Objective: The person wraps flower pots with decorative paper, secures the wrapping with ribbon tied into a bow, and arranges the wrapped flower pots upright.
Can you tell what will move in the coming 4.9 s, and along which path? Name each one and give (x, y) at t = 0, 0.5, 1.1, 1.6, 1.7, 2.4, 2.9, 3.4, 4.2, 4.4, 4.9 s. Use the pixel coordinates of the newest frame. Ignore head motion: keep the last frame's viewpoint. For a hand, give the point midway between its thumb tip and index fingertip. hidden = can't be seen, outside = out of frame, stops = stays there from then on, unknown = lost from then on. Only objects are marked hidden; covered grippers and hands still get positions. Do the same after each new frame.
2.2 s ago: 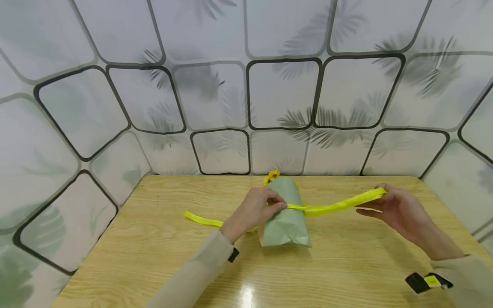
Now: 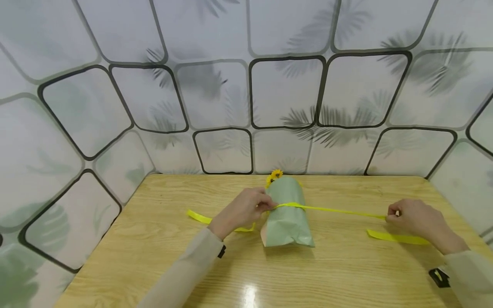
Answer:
left hand: (273, 208) (271, 208) (249, 220) (253, 190) (256, 188) (258, 196) (260, 196) (258, 196) (256, 195) (256, 197) (259, 200)
right hand: (389, 221) (384, 218) (385, 214) (402, 209) (395, 204) (375, 193) (379, 191) unknown

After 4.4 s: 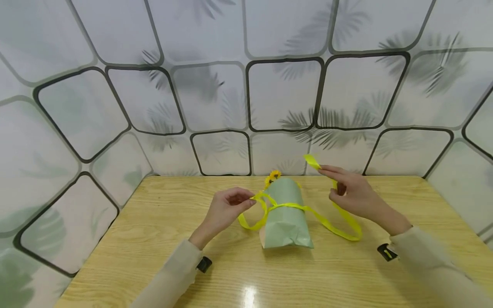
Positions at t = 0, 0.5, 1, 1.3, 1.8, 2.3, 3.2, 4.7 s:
yellow ribbon: (287, 204) (283, 204) (271, 203) (272, 201) (272, 210) (272, 209) (277, 206) (277, 205)
left hand: (254, 200) (256, 202) (260, 203) (263, 206) (268, 211) (268, 206) (243, 245) (247, 228)
right hand: (325, 180) (283, 189) (272, 196) (268, 204) (272, 211) (278, 208) (283, 200) (283, 198)

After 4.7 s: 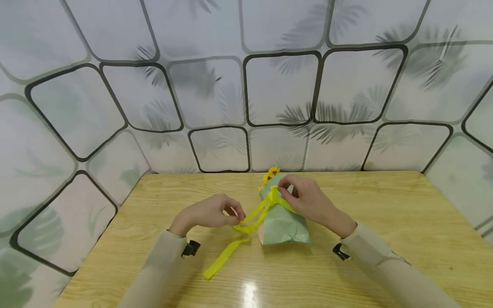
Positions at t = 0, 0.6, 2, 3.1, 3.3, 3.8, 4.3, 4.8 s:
left hand: (243, 220) (270, 213) (231, 213) (261, 206) (268, 201) (269, 194) stops

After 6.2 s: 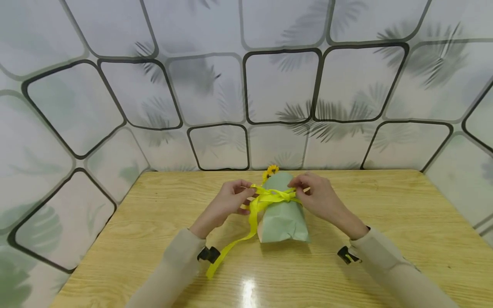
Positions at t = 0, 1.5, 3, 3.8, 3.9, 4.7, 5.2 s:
left hand: (256, 191) (251, 203) (259, 202) (264, 200) (264, 200) (262, 203) (260, 203)
right hand: (293, 188) (296, 193) (296, 198) (295, 192) (287, 199) (282, 196) (303, 197)

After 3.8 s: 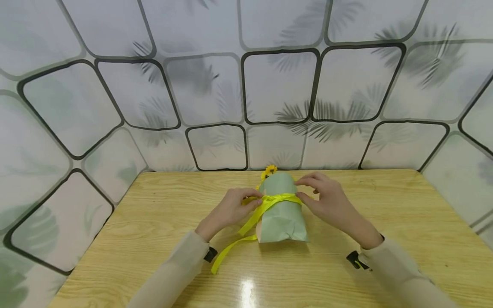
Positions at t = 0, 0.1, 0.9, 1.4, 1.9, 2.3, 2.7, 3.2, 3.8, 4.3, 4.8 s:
left hand: (263, 200) (263, 200) (261, 203) (259, 203) (258, 206) (258, 207) (263, 201) (261, 209) (260, 211) (259, 200) (257, 202)
right hand: (294, 192) (286, 199) (281, 196) (301, 197) (311, 201) (312, 203) (289, 197) (264, 221) (259, 228) (280, 220) (314, 209)

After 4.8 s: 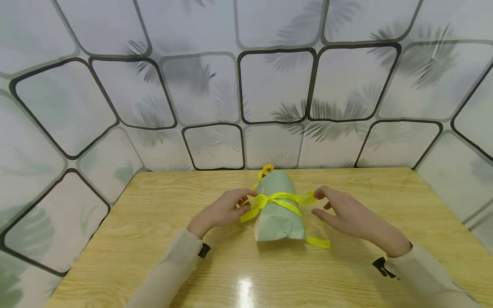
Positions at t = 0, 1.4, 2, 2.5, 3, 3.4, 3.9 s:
yellow flower pot wrapped in green paper: (278, 207) (278, 207) (278, 207) (279, 206) (278, 207) (275, 189) (269, 179)
left hand: (254, 202) (252, 204) (262, 205) (257, 208) (264, 209) (263, 195) (257, 190)
right hand: (311, 207) (302, 186) (291, 205) (291, 205) (291, 202) (288, 191) (282, 186)

